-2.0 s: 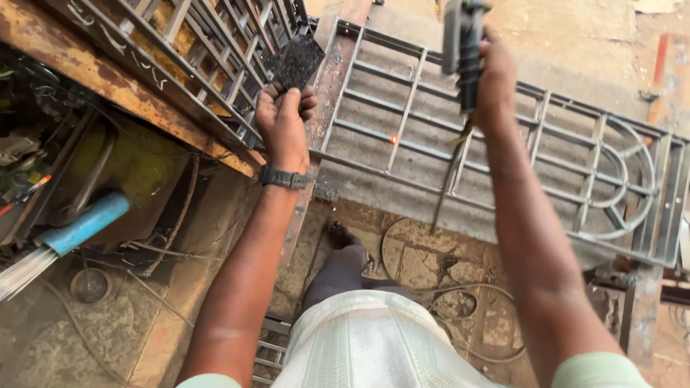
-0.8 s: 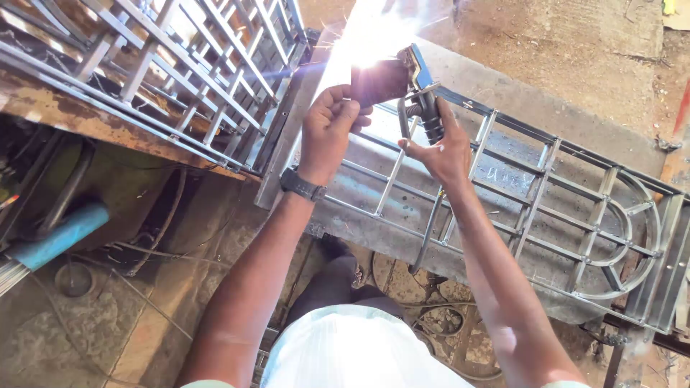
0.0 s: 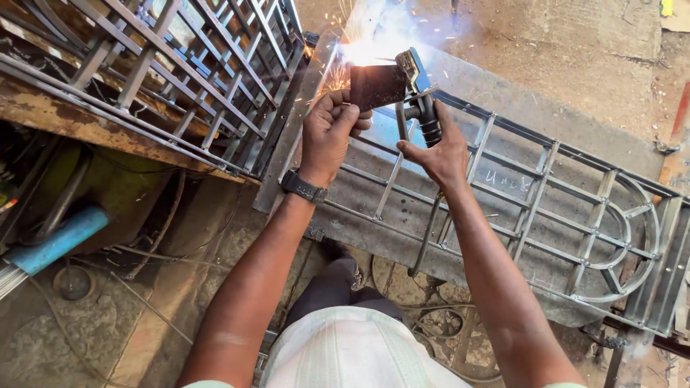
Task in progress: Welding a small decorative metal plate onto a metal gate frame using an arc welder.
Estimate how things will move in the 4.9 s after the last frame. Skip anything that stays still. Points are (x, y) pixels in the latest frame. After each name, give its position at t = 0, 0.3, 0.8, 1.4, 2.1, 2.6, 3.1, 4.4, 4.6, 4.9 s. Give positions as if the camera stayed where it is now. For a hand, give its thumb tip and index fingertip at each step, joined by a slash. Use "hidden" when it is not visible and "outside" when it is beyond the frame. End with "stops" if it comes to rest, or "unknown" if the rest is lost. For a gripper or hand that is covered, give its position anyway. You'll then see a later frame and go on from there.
dark rectangular welding glass: (378, 86) (376, 86) (373, 86) (269, 92) (356, 104) (361, 107) (362, 109) (304, 104) (292, 99) (348, 113)
blue and black electrode holder: (422, 96) (421, 96) (422, 96) (403, 126) (388, 126) (389, 132) (389, 135) (391, 158) (383, 166) (387, 170)
left hand: (354, 105)/(357, 96) (353, 106)/(356, 98) (350, 106)/(352, 96) (272, 116)/(264, 109) (334, 126)/(336, 116) (341, 128)/(342, 118) (343, 128)/(344, 119) (301, 124)/(295, 117) (289, 122)/(281, 116) (330, 135)/(328, 126)
right hand: (398, 145)/(441, 101) (397, 146)/(440, 103) (398, 145)/(435, 102) (374, 159)/(397, 154) (358, 166)/(395, 136) (357, 169)/(387, 144) (356, 171)/(388, 148) (361, 187)/(380, 173) (352, 196)/(376, 178) (352, 198)/(382, 178)

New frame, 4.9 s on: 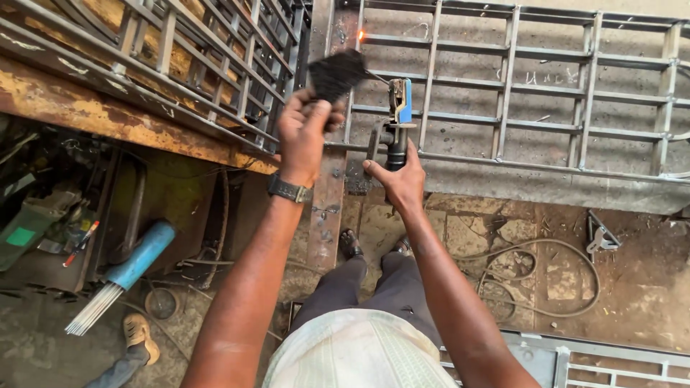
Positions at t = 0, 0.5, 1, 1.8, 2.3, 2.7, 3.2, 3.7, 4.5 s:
dark rectangular welding glass: (337, 74) (379, 99) (380, 102) (378, 105) (376, 107) (374, 109) (314, 88) (380, 117) (375, 118)
blue and black electrode holder: (398, 126) (400, 130) (404, 136) (400, 141) (396, 142) (396, 139) (401, 148) stops
left hand: (324, 102)/(321, 94) (359, 118)/(360, 106) (359, 120)/(361, 111) (357, 122)/(359, 113) (355, 124)/(355, 115) (354, 125)/(355, 116) (310, 111)/(302, 105) (357, 134)/(359, 123) (354, 133)/(356, 127)
right hand: (366, 163)/(396, 136) (368, 166)/(400, 140) (372, 169)/(395, 150) (366, 174)/(394, 151) (363, 176)/(396, 149) (366, 172)/(391, 153) (369, 184)/(404, 156) (365, 189)/(401, 158) (368, 185)/(394, 160)

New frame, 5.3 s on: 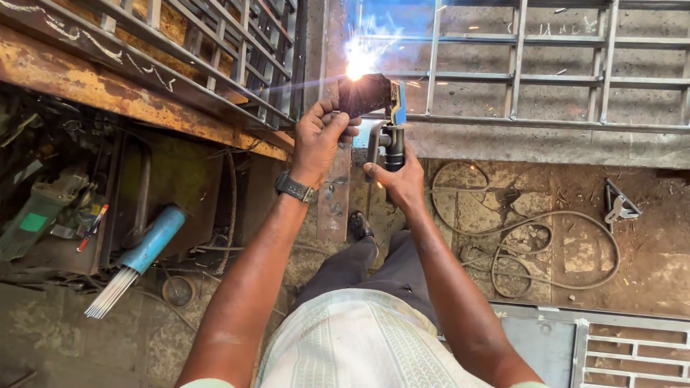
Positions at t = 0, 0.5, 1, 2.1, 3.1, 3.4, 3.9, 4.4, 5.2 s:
dark rectangular welding glass: (364, 95) (361, 96) (323, 87) (263, 108) (297, 113) (297, 111) (294, 112) (229, 130) (300, 112)
blue and black electrode holder: (396, 127) (393, 127) (403, 114) (342, 108) (350, 109) (350, 106) (351, 105) (350, 101) (355, 109)
left hand: (345, 114)/(347, 107) (341, 116)/(343, 108) (310, 113)/(307, 104) (261, 138)/(260, 128) (288, 139)/(289, 128) (288, 137)/(287, 129) (287, 138)/(288, 127) (243, 148)/(240, 144) (286, 147)/(283, 136)
right hand: (368, 166)/(388, 140) (366, 167)/(387, 142) (379, 160)/(403, 128) (343, 166)/(360, 99) (352, 161)/(365, 98) (351, 163)/(366, 96) (350, 162)/(369, 93) stops

